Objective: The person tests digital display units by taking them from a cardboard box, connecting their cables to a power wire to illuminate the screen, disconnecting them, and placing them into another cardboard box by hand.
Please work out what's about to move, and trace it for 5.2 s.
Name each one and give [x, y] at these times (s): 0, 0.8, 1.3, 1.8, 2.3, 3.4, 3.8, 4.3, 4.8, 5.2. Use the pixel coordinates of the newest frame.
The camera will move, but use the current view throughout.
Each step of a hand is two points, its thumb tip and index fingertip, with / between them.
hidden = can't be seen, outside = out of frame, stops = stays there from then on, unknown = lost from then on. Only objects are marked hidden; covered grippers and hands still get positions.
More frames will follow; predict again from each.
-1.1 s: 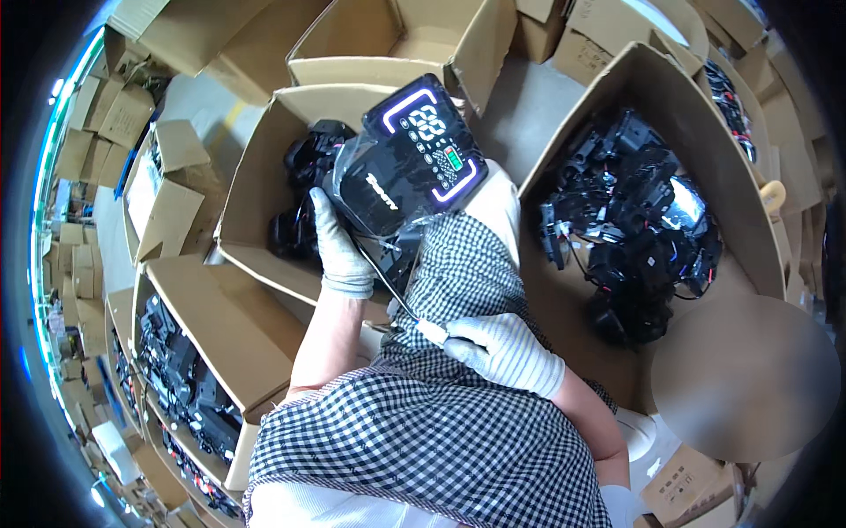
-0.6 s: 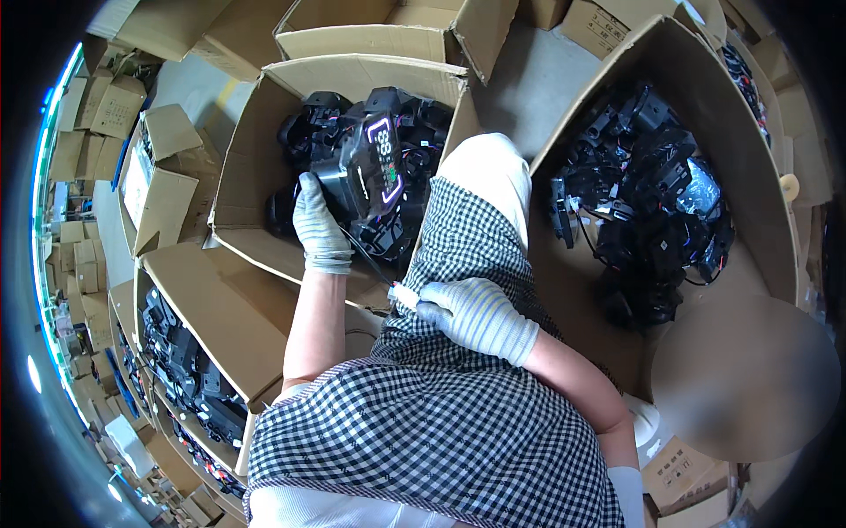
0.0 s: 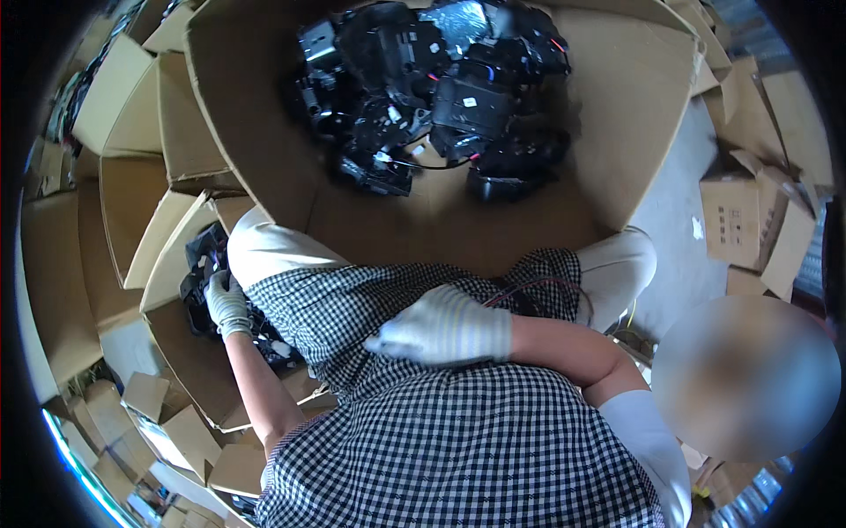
black digital display unit: [509, 178] [509, 178] [434, 189] [451, 223] [460, 230] [169, 318] [216, 356] [274, 336] hidden hidden
power wire with white connector: [371, 345] [463, 263] [503, 253] [482, 294] [472, 354] [386, 320] [328, 371] [356, 365] [500, 254] [488, 260]
left hand: [228, 273]/[220, 272] [426, 198]/[423, 189] [461, 289]/[471, 258] [466, 314]/[475, 285] [448, 270]/[444, 258] [203, 348]/[186, 312] [239, 368]/[228, 357] [267, 354]/[267, 335] [301, 206]/[286, 180] [391, 128]/[376, 111]
right hand: [383, 354]/[402, 345] [467, 266]/[472, 270] [507, 263]/[501, 267] [498, 307]/[502, 294] [486, 365]/[473, 357] [399, 329]/[401, 326] [332, 372]/[349, 362] [384, 380]/[393, 376] [503, 259]/[507, 266] [494, 263]/[500, 270]

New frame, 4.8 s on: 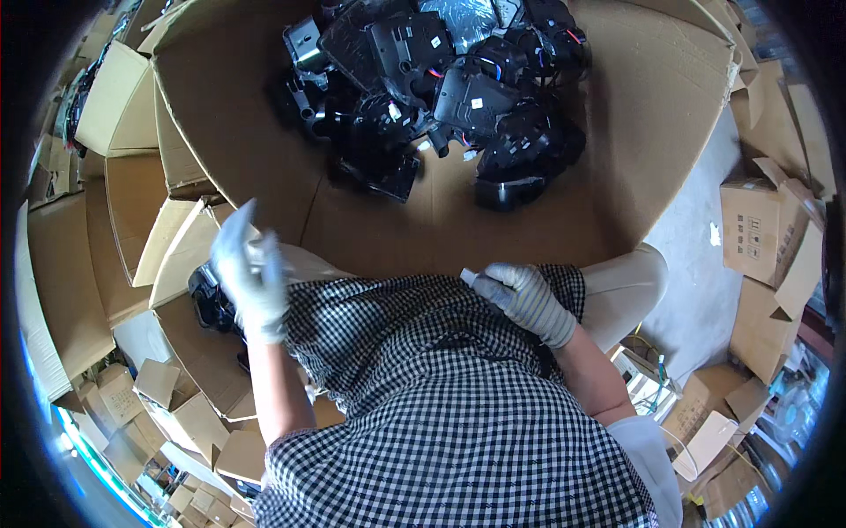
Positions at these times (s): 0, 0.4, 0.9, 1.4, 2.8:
black digital display unit: [304, 104] [307, 113] [349, 186] [443, 259] [372, 220]
power wire with white connector: [469, 277] [459, 281] [486, 262] [467, 307] [398, 337]
left hand: [268, 235]/[251, 211] [372, 133]/[357, 116] [361, 221]/[367, 208] [452, 309]/[448, 279] [321, 238]/[340, 229]
right hand: [471, 284]/[478, 289] [462, 287]/[473, 290] [492, 273]/[491, 282] [474, 324]/[465, 314] [397, 347]/[412, 341]

